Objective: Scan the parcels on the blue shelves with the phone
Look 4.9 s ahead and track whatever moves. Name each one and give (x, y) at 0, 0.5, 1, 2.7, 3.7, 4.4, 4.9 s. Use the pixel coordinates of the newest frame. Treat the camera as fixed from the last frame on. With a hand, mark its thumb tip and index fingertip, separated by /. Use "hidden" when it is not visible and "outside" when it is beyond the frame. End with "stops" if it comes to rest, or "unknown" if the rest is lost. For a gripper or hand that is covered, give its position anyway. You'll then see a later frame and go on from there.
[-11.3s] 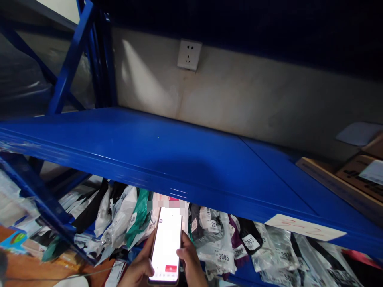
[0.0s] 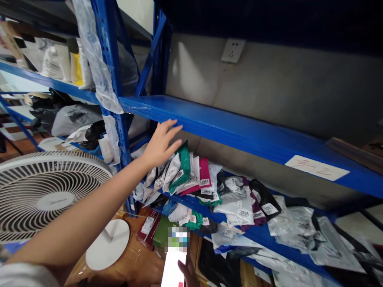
smartphone: hidden (149, 257) (131, 272) (133, 277) (134, 276) (132, 279) (131, 278)
left hand: (180, 144)/(181, 130) (134, 247)/(152, 246) (116, 263)/(132, 248) outside/(130, 249) outside/(124, 254) outside/(118, 260) outside/(120, 256)

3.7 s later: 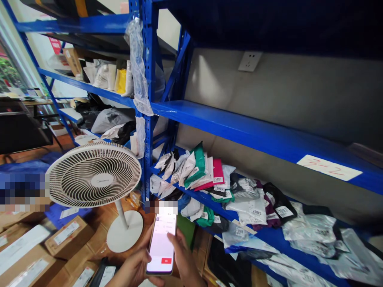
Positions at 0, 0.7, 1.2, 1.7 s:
right hand: (167, 234)/(167, 227) (171, 230)/(159, 229) (169, 247)/(162, 231) (165, 248)/(162, 230)

